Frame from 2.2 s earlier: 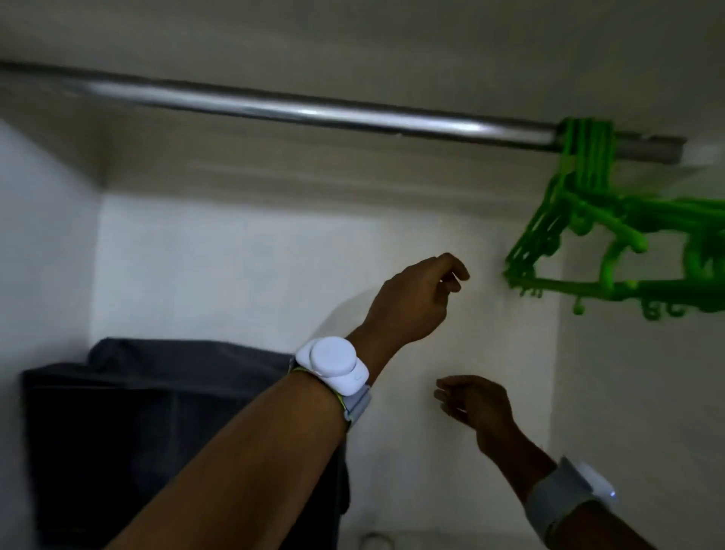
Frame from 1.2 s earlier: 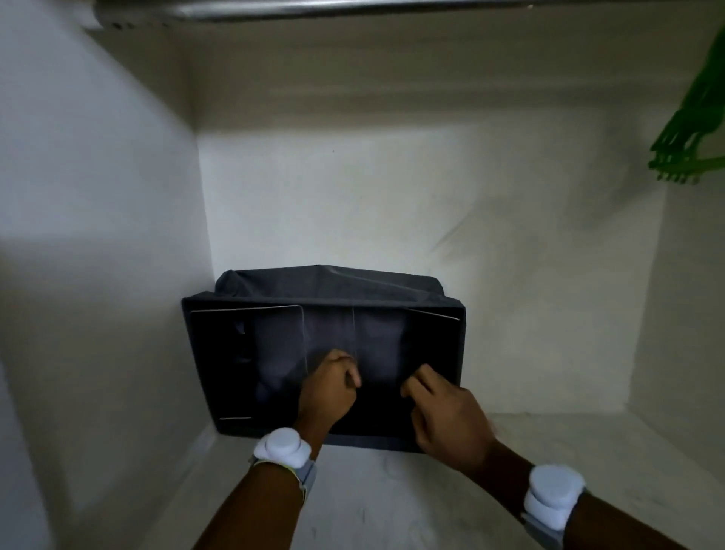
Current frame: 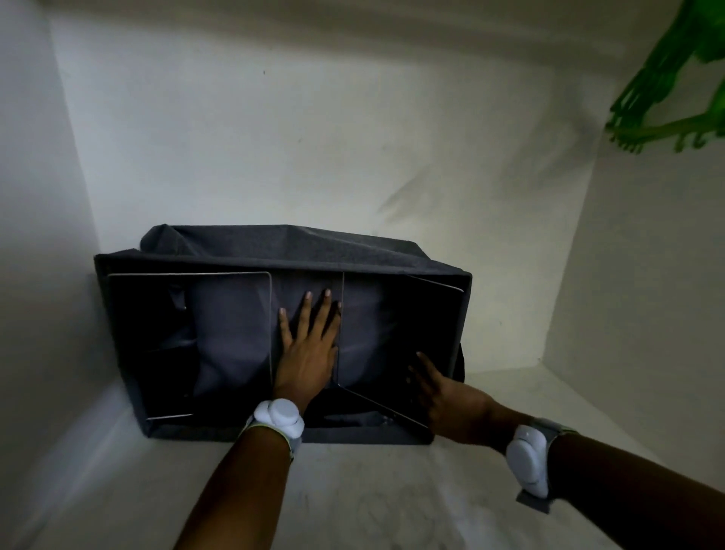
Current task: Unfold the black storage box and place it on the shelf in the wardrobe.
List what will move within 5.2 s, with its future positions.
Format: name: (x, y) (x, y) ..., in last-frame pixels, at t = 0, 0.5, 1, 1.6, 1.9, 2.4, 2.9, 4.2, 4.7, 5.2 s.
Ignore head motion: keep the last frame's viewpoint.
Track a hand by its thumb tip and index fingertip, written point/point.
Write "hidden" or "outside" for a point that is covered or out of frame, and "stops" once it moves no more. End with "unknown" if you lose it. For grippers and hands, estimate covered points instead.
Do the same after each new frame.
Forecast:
black fabric storage box: (283, 338) (296, 349) (304, 346) (300, 340) (297, 339) (301, 342) (326, 344) (356, 347) (338, 361) (323, 366)
left hand: (333, 353)/(334, 305) (351, 363)/(351, 305) (344, 350)/(342, 303) (335, 358)/(332, 303) (340, 366)/(332, 304) (342, 364)/(332, 303) (337, 349)/(340, 305) (283, 353)/(278, 353) (209, 370)/(210, 354) (181, 398)/(176, 391)
right hand: (448, 402)/(440, 383) (459, 427)/(467, 432) (372, 379)/(367, 361) (372, 349)/(363, 328) (393, 345)/(380, 327) (403, 337)/(393, 317) (370, 333)/(363, 320) (337, 349)/(313, 336) (334, 355)/(306, 348) (320, 364)/(293, 352)

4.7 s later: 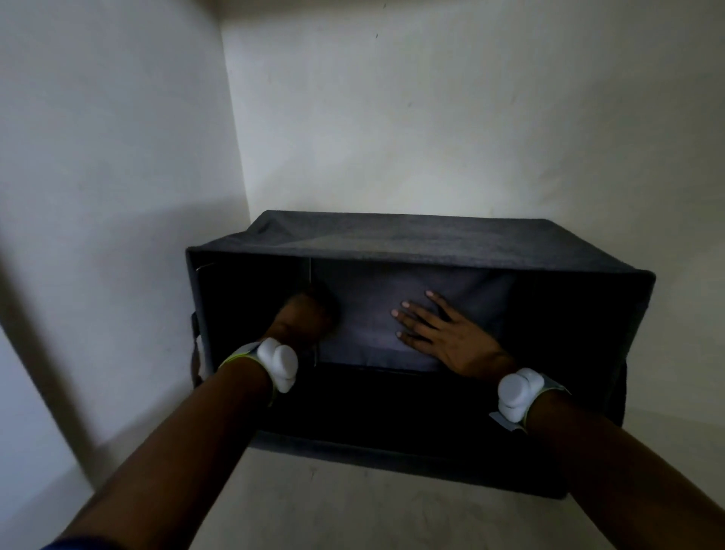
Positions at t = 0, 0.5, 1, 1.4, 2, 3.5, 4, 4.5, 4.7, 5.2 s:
black fabric storage box: (417, 346) (404, 346) (392, 339) (392, 338) (381, 333) (365, 332) (365, 348) (383, 354) (368, 334) (333, 358)
left hand: (311, 326)/(313, 312) (287, 344)/(287, 337) (265, 346)/(280, 321) (278, 346)/(283, 333) (277, 338)/(277, 332) (183, 285)/(181, 287) (216, 325)/(196, 350) (151, 350)/(184, 340) (63, 325)/(135, 304) outside
right hand: (425, 340)/(398, 326) (409, 344)/(386, 327) (391, 339)/(377, 322) (392, 336)/(374, 316) (383, 327)/(366, 307) (448, 369)/(421, 325) (520, 354)/(583, 350) (610, 331)/(625, 334) (611, 274)/(617, 285) (518, 204)/(526, 207)

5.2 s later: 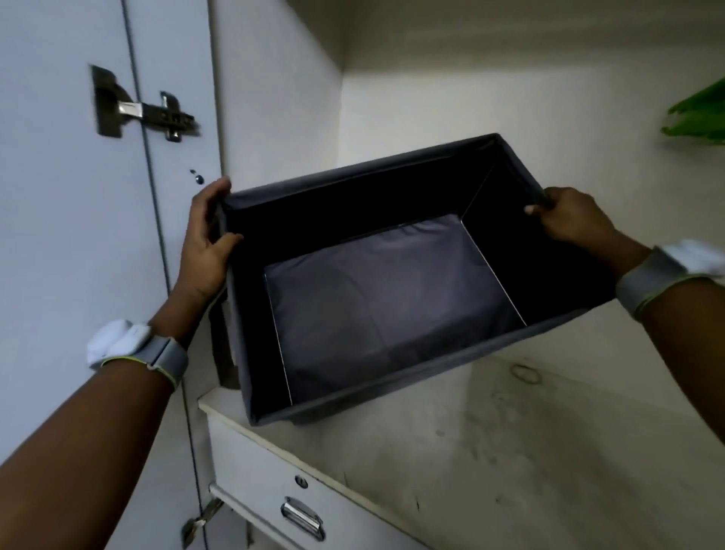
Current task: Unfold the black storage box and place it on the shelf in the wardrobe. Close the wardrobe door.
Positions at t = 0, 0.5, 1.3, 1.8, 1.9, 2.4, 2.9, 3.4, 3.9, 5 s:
black fabric storage box: (397, 284) (376, 335) (351, 372) (337, 356) (334, 352) (335, 338) (335, 348) (321, 350) (295, 355) (295, 355)
left hand: (235, 241)/(232, 192) (274, 292)/(294, 315) (270, 326)/(232, 350) (282, 305)/(247, 335) (286, 305)/(253, 333) (299, 304)/(272, 331) (305, 316)/(285, 344) (303, 314)/(295, 339) (258, 341)/(277, 332) unknown
right hand: (524, 210)/(531, 214) (465, 225)/(478, 236) (414, 270)/(421, 273) (389, 260)/(400, 261) (383, 257)/(394, 257) (385, 248)/(386, 254) (398, 243)/(409, 243) (428, 264)/(441, 272) (559, 330)/(562, 389) unknown

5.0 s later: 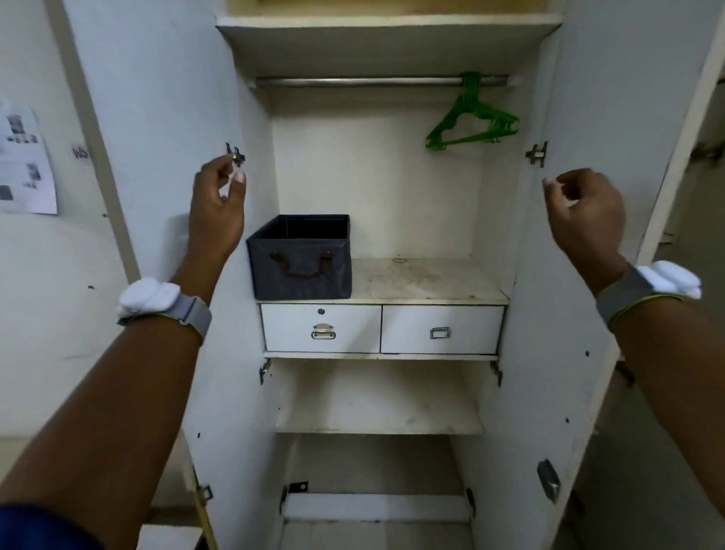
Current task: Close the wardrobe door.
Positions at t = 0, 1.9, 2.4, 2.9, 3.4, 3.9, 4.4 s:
left-hinged grey wardrobe door: (181, 249) (214, 265) (250, 253) (259, 268) (302, 254) (299, 240) (295, 240)
right-hinged grey wardrobe door with keyhole: (589, 284) hidden (521, 250) (488, 255) (467, 248) (459, 234) (462, 236)
left hand: (236, 178)/(230, 163) (213, 376)/(223, 384) (267, 351)/(273, 371) (288, 342)/(303, 363) (341, 309)/(357, 333) (366, 296)/(371, 308) (374, 291)/(375, 300)

